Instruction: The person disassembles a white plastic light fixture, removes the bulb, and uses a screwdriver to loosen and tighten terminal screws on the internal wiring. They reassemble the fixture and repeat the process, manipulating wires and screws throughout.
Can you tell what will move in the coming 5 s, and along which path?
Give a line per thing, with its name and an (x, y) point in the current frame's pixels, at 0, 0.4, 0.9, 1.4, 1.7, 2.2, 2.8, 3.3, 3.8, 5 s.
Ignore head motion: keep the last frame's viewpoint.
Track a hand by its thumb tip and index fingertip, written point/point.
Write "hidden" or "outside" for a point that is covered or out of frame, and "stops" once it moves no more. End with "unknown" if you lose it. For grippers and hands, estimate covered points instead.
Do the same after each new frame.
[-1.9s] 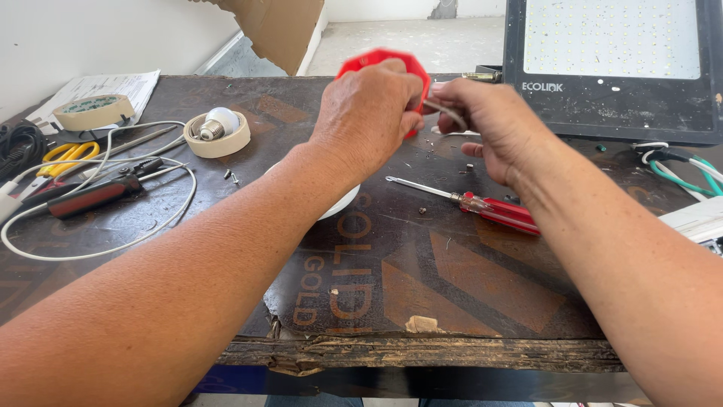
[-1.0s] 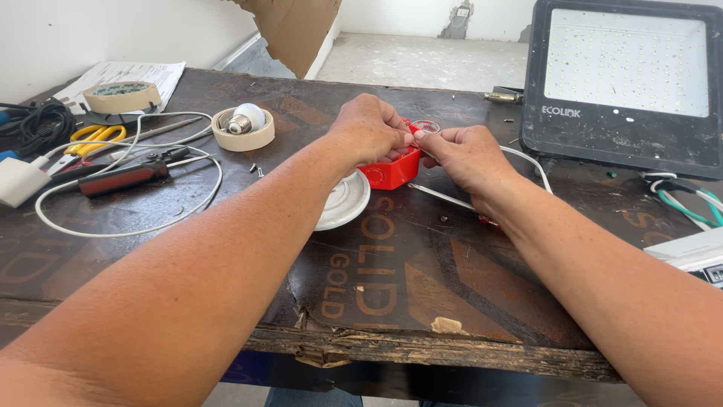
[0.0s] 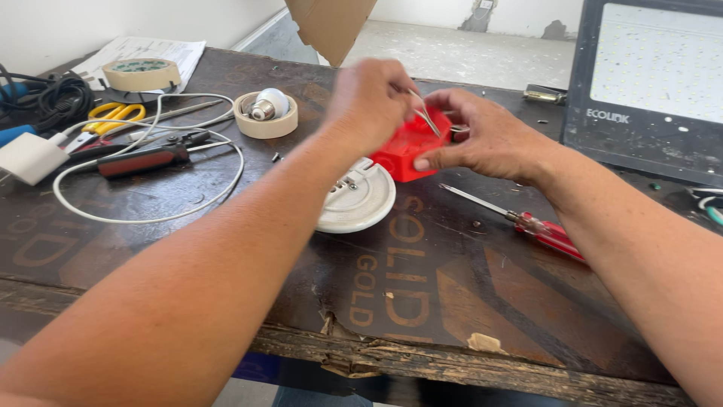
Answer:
red octagonal junction box: (411, 145) (392, 142) stops
round white lamp holder: (347, 192) (347, 192) (347, 192) (340, 193) (307, 148) (365, 90) (373, 88) (374, 83) (372, 84) (389, 82)
white two-core electrical wire: (430, 122) (397, 131) (404, 128) (407, 134) (407, 130) (407, 128) (416, 131) stops
left hand: (416, 103)/(414, 94) (364, 113)/(363, 113) (382, 81)/(364, 69) (354, 194)/(319, 178) (318, 146)/(290, 111) (365, 77)/(353, 40) (360, 65)/(355, 41) (350, 64)/(360, 50) (347, 65)/(369, 64) (375, 64)/(386, 41)
right hand: (418, 172)/(425, 105) (431, 155)/(425, 112) (395, 104)/(390, 91) (397, 108)/(397, 103) (401, 99)/(400, 101) (410, 95)/(408, 92) (405, 96)/(405, 94) (397, 98)/(398, 98) (394, 98)/(394, 98) (404, 90)/(402, 95)

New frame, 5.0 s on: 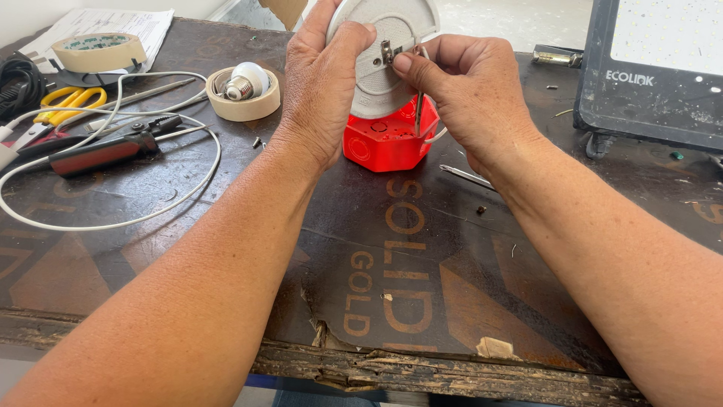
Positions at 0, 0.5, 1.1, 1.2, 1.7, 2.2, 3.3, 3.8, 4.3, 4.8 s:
round white lamp holder: (383, 54) (382, 56) (387, 54) (386, 54) (389, 57) (389, 54) (367, 58) (380, 57) (385, 58) (390, 59)
red-handled screwdriver: (487, 184) (487, 184) (487, 184) (487, 184) (487, 184) (487, 184) (524, 196) (533, 106) (507, 86) (510, 88)
left hand: (365, 31)/(377, 1) (367, 36)/(379, 1) (371, 34)/outside (372, 36)/outside (384, 49)/(378, 5) (393, 62)/outside (377, 59)/(355, 6) (385, 59)/(366, 6) (391, 63)/(368, 9) (392, 69)/outside
right hand: (400, 63)/(398, 69) (400, 67)/(399, 70) (403, 69)/(399, 76) (403, 69)/(399, 76) (398, 66)/(395, 76) (398, 54)/(417, 57) (530, 229)/(542, 201) (548, 141)/(544, 114) (513, 115)/(510, 76) (515, 107)/(511, 71)

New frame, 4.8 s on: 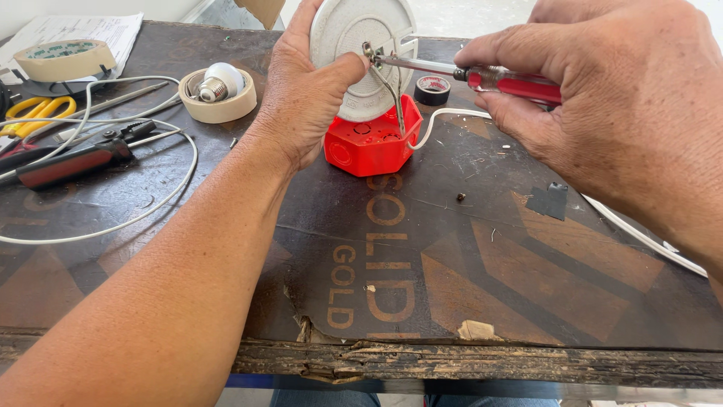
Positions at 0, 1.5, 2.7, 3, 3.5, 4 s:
round white lamp holder: (363, 54) (369, 65) (381, 64) (388, 64) (396, 62) (395, 60)
white two-core electrical wire: (400, 115) (401, 128) (413, 122) stops
red-handled screwdriver: (470, 76) (400, 63) (435, 54) (436, 50) (447, 42) (445, 41)
left hand: (365, 64)/outside (350, 57)/(348, 20) (359, 60)/(368, 20) (368, 62)/(380, 20) (387, 70)/(388, 8) (391, 79)/(386, 10)
right hand: (483, 95)/(477, 60) (367, 98)/(372, 88) (397, 84)/(401, 79) (398, 83)/(404, 76) (406, 76)/(418, 71) (411, 70)/(414, 66)

